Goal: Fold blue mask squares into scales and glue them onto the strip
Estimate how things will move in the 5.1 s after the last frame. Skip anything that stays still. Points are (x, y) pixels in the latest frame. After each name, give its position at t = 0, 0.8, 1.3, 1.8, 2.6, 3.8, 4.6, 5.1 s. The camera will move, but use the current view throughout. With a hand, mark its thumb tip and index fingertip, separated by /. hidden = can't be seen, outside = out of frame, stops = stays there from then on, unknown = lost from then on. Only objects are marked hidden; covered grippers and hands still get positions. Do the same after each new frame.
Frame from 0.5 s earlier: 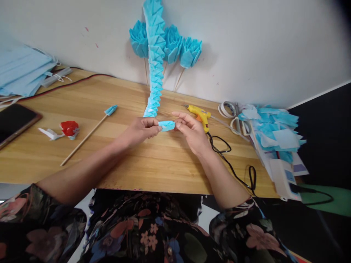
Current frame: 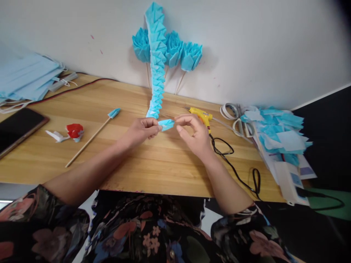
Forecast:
small folded blue mask piece: (166, 125) (166, 127) (168, 128) (168, 126) (170, 127) (169, 129) (163, 143) (160, 145)
left hand: (163, 129)/(156, 133) (165, 131)/(158, 135) (166, 131)/(164, 134) (164, 129)/(161, 133) (167, 131)/(163, 135) (163, 131)/(158, 135) (153, 124)/(153, 122) (150, 119)/(153, 120)
right hand: (177, 127)/(175, 124) (171, 130)/(169, 130) (172, 130)/(171, 131) (175, 130)/(174, 123) (170, 131)/(170, 113) (176, 129)/(170, 118) (170, 142)/(167, 137) (166, 144)/(165, 142)

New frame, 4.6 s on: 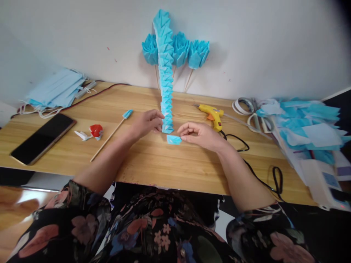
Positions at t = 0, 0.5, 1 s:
left hand: (163, 122)/(164, 120) (160, 118)/(163, 118) (158, 115)/(162, 112)
right hand: (181, 139)/(178, 134) (176, 141)/(176, 139) (182, 128)/(182, 133)

